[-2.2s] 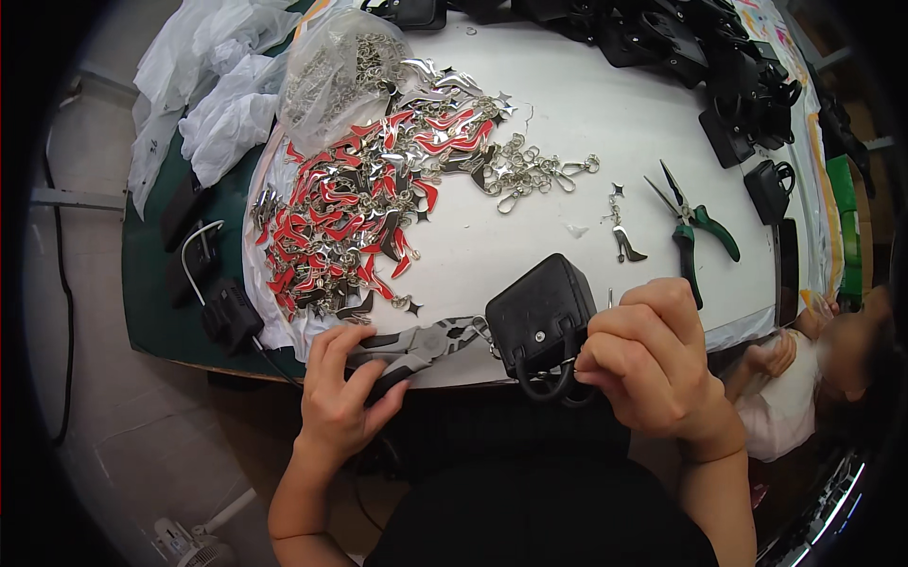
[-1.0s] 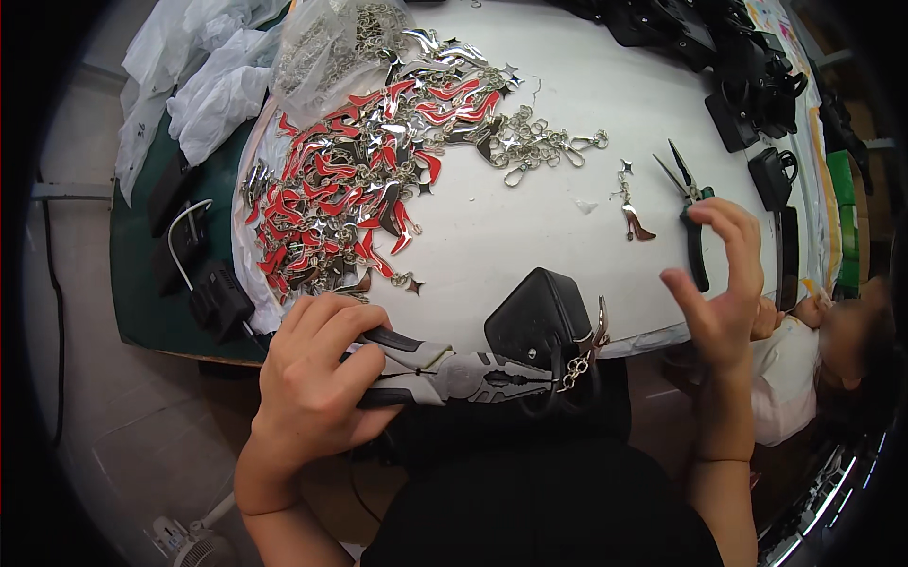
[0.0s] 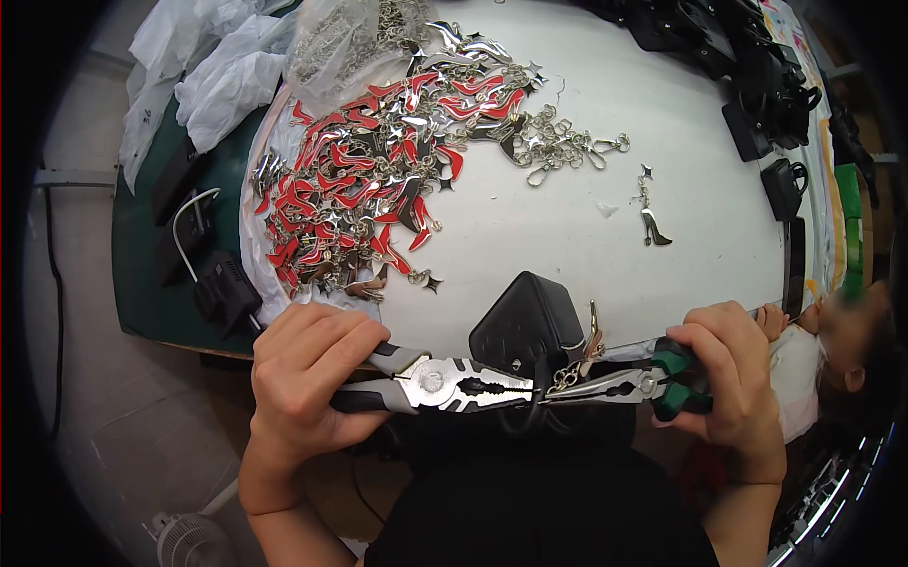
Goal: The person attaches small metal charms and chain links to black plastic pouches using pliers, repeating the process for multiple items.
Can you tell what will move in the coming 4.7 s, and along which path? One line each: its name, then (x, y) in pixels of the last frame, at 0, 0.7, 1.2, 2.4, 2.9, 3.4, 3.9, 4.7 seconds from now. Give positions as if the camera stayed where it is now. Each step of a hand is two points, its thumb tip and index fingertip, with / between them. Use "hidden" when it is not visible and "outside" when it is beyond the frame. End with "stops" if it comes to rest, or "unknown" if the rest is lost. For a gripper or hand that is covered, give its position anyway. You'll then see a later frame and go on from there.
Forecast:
grey-handled combination pliers: (430, 383) (437, 370) (417, 335) (449, 316) stops
green-handled needle-nose pliers: (650, 383) (641, 374) (671, 366) (717, 204) (701, 189) stops
black mini handbag pouch with charm: (528, 330) (519, 310) (541, 324) (535, 426) (323, 467) hidden hidden hidden
left hand: (396, 387)/(378, 331) (392, 363)/(367, 301) (415, 361)/(370, 308) (479, 531)/(530, 320) (274, 529)/(331, 427) (315, 478)/(293, 399) (473, 231)/(468, 190) (504, 211)/(519, 171)
right hand: (646, 414)/(677, 330) (625, 427)/(657, 341) (654, 404)/(692, 320) (709, 219)/(735, 194) (692, 205)/(717, 167) (624, 176)/(618, 164) (656, 170)/(651, 161) (579, 174)/(576, 161)

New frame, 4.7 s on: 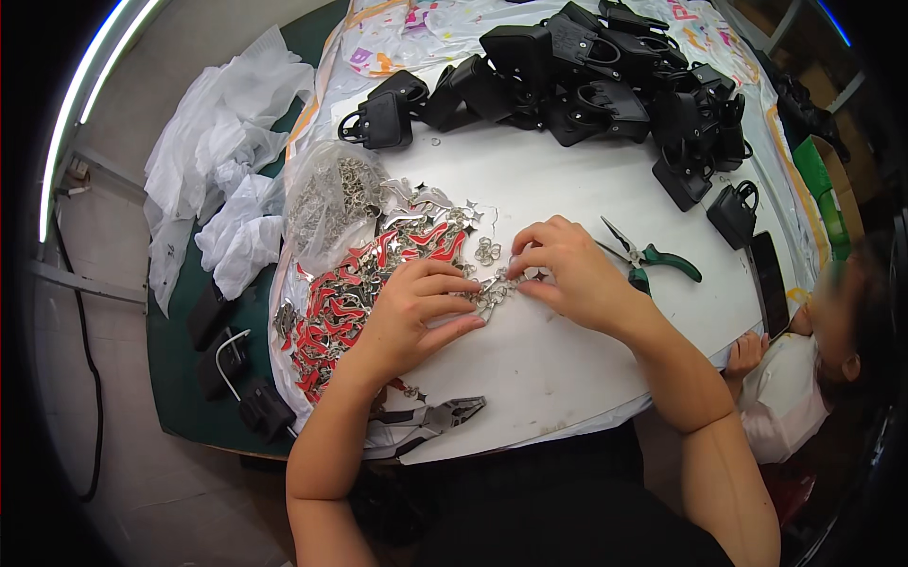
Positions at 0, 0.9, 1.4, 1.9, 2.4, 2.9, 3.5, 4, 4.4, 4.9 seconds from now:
black mini handbag pouch: (445, 102) (445, 102) (445, 102) (445, 102) (445, 102) (445, 102) (445, 102) (445, 102) (445, 102) (473, 84)
silver swivel clasp with ring: hidden hidden (477, 313) (465, 284) (465, 294) (467, 296) (470, 298) (476, 303) (537, 269) (558, 234)
left hand: (470, 330)/(475, 296) (495, 325)/(478, 302) (482, 320)/(471, 307) (461, 295)/(468, 283) (467, 302)/(468, 291) (465, 305)/(463, 292) (466, 308)/(464, 294) (471, 319)/(472, 307) (484, 200)/(485, 177) (493, 97)/(454, 59)
right hand: (525, 285)/(520, 275) (500, 266)/(496, 260) (507, 267)/(511, 262) (513, 269)/(517, 262) (506, 266)/(508, 258) (516, 275)/(512, 271) (498, 296)/(491, 292) (496, 289)/(491, 283) (537, 258)/(540, 251) (573, 210)/(570, 207)

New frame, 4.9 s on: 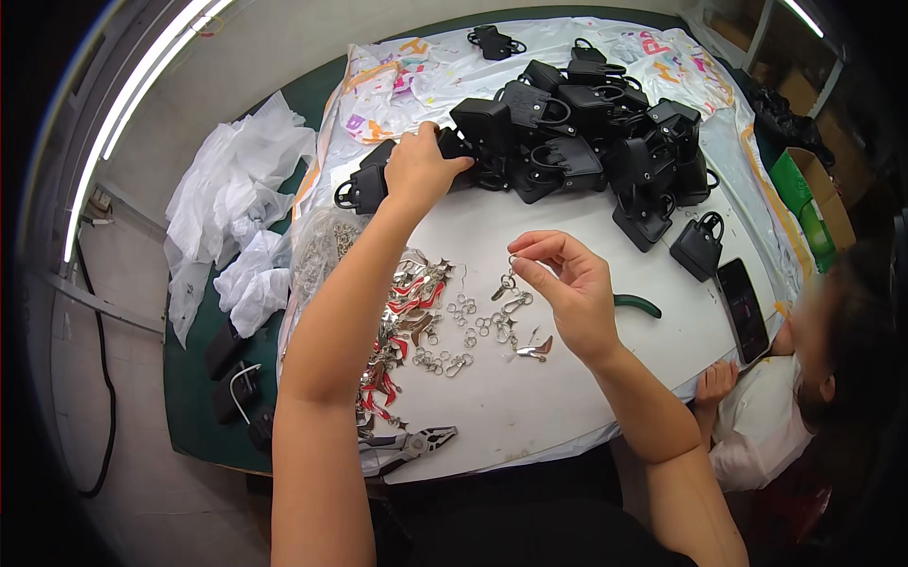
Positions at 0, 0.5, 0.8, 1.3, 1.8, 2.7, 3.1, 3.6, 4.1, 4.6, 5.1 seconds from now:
grey-handled combination pliers: (413, 445) (413, 445) (413, 445) (413, 445) (418, 445) (421, 463) (432, 469) (392, 463) (381, 471) (371, 474) (370, 467)
green-handled needle-nose pliers: (620, 301) (620, 301) (620, 301) (620, 301) (620, 301) (620, 301) (620, 301) (623, 295) (517, 452) (519, 462) (523, 458)
black mini handbag pouch: (448, 150) (430, 308) (429, 366) (419, 380) (440, 398) (469, 448) (473, 453) (455, 449) (433, 460) (421, 472) (426, 468)
silver swivel clasp with ring: (504, 286) (496, 314) (472, 371) hidden hidden hidden hidden (485, 435) (485, 445) (476, 453) (464, 446)
left hand: (465, 162)/(430, 129) (402, 299)/(425, 269) (401, 364)/(422, 323) (415, 409)/(389, 334) (426, 469)/(400, 446) (404, 488)/(377, 475) (403, 495)/(383, 480) (384, 482)/(359, 467) (374, 485)/(355, 453) (356, 486)/(336, 446) (349, 482)/(336, 436)
right hand: (515, 266)/(515, 262) (499, 312)/(496, 302) (475, 379)/(473, 364) (465, 381)/(460, 371) (468, 398)/(472, 388) (486, 462)/(491, 450) (495, 468)/(495, 433) (629, 322)/(639, 281) (539, 481)/(530, 414) (534, 497)/(527, 438) (541, 491)/(531, 437)

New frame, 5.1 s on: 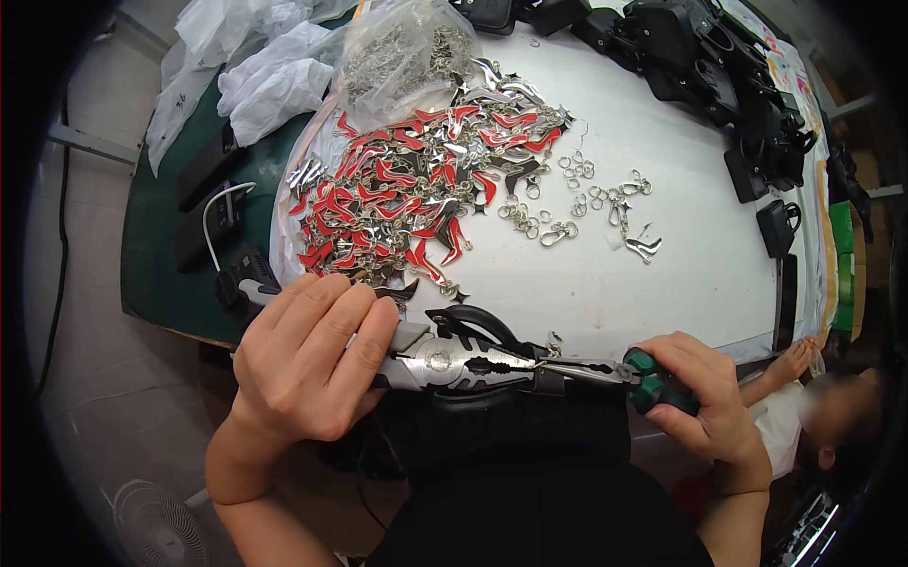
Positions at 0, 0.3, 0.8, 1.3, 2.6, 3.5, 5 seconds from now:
grey-handled combination pliers: (437, 361) (441, 353) (443, 334) (432, 333) stops
green-handled needle-nose pliers: (627, 374) (634, 362) (649, 362) (717, 222) stops
black mini handbag pouch: (504, 369) (521, 347) (545, 357) (546, 318) (560, 311) stops
silver swivel clasp with ring: (553, 344) (568, 325) (572, 337) (579, 309) (590, 333) stops
red high-heel charm with star and chain: hidden hidden hidden hidden hidden (531, 184) (568, 227)
left hand: (374, 380)/(378, 302) (389, 371)/(394, 310) (458, 369)/(424, 313) (534, 354)/(509, 238) (492, 247)/(519, 197) (524, 192)/(519, 182) (552, 222)/(542, 208)
right hand: (633, 420)/(641, 350) (636, 405)/(660, 324) (648, 401)/(670, 324) (715, 249)/(739, 226) (568, 214)/(569, 213) (575, 209)/(573, 203) (591, 212)/(580, 206)

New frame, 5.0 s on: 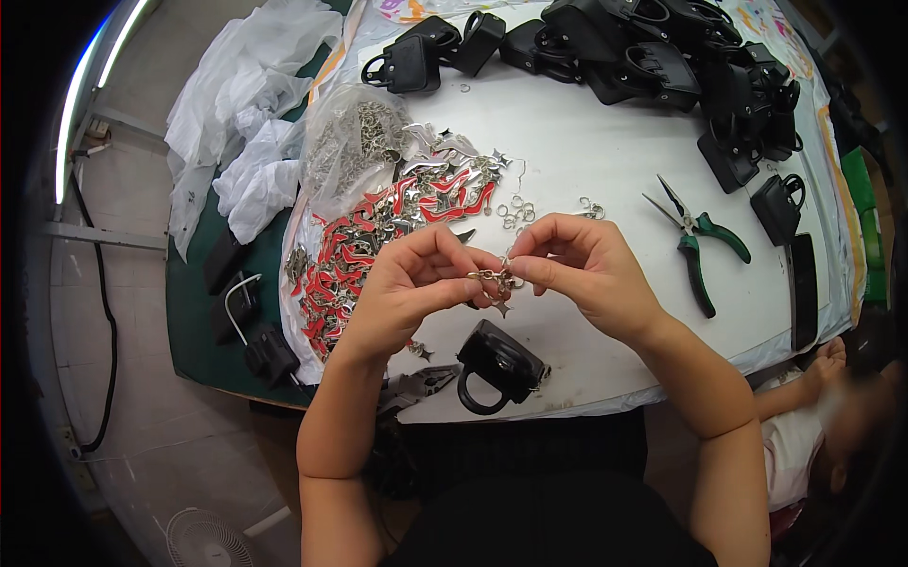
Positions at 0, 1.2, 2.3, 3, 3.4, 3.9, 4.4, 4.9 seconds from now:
grey-handled combination pliers: (409, 388) (409, 388) (409, 388) (409, 388) (409, 388) (420, 380) (448, 425) (466, 433)
black mini handbag pouch: (502, 363) (501, 423) (500, 419) (489, 427) (484, 370) (514, 371) (503, 389) (503, 396)
silver swivel clasp with ring: (543, 376) hidden hidden hidden hidden (488, 402) hidden hidden
red high-heel charm with star and chain: (495, 285) hidden hidden (532, 394) (537, 401) (542, 410) (548, 418) (545, 424)
left hand: (477, 285)/(466, 273) (500, 386)/(493, 359) (503, 387)/(488, 369) (502, 407)/(494, 382) (516, 405)/(507, 399) (409, 415)/(383, 395) (413, 438)/(385, 429) (420, 455)/(405, 432)
right hand: (514, 267)/(510, 259) (526, 399)/(525, 389) (514, 395)/(506, 374) (522, 411)/(514, 388) (533, 407)/(537, 398) (571, 405)/(569, 398) (551, 427)/(551, 422) (545, 435)/(549, 428)

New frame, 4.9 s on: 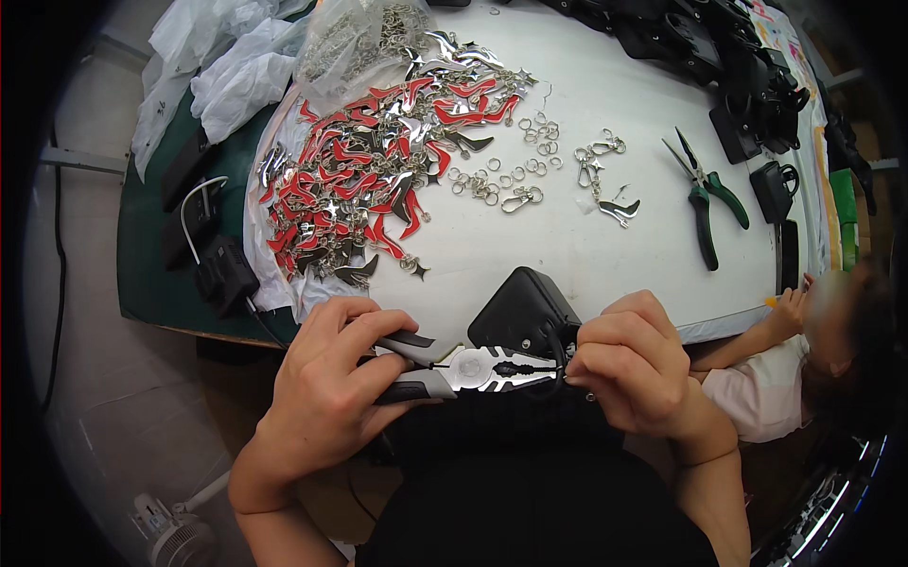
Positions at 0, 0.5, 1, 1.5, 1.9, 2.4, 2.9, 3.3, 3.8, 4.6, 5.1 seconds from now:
grey-handled combination pliers: (468, 369) (450, 356) (424, 338) (412, 337) (412, 330) (420, 315) (424, 304) stops
green-handled needle-nose pliers: (701, 183) (701, 183) (638, 331) (614, 360) (615, 362) (634, 343) (677, 357) (687, 210) (705, 204) stops
black mini handbag pouch: (525, 318) (532, 317) (499, 299) (487, 297) (479, 281) (503, 293) (547, 317) (550, 363) (511, 392) (458, 403) (284, 453)
silver swivel clasp with ring: hidden hidden hidden hidden hidden hidden hidden (498, 433) (480, 444) hidden hidden
red high-heel charm with star and chain: (570, 354) (565, 348) (538, 344) (543, 336) (540, 331) (566, 332) (617, 326) (558, 246) (545, 302) (516, 405) hidden
left hand: (405, 399)/(391, 367) (398, 372)/(370, 354) (366, 355)/(377, 300) (358, 350)/(365, 297) (352, 356)/(362, 280) (379, 347)/(375, 284) (481, 362)/(453, 266) (499, 452)/(547, 301) (476, 479)/(527, 319) (413, 469)/(469, 355) (276, 499)/(269, 440)
right hand: (565, 370)/(581, 356) (676, 218)/(717, 175) (645, 365)/(661, 288) (614, 409)/(633, 326) (619, 417)/(625, 344) (630, 396)/(655, 320) (668, 400)/(698, 315) (687, 240)/(709, 204) (537, 363)/(526, 327) (540, 419)/(521, 385) (578, 177)/(571, 165)

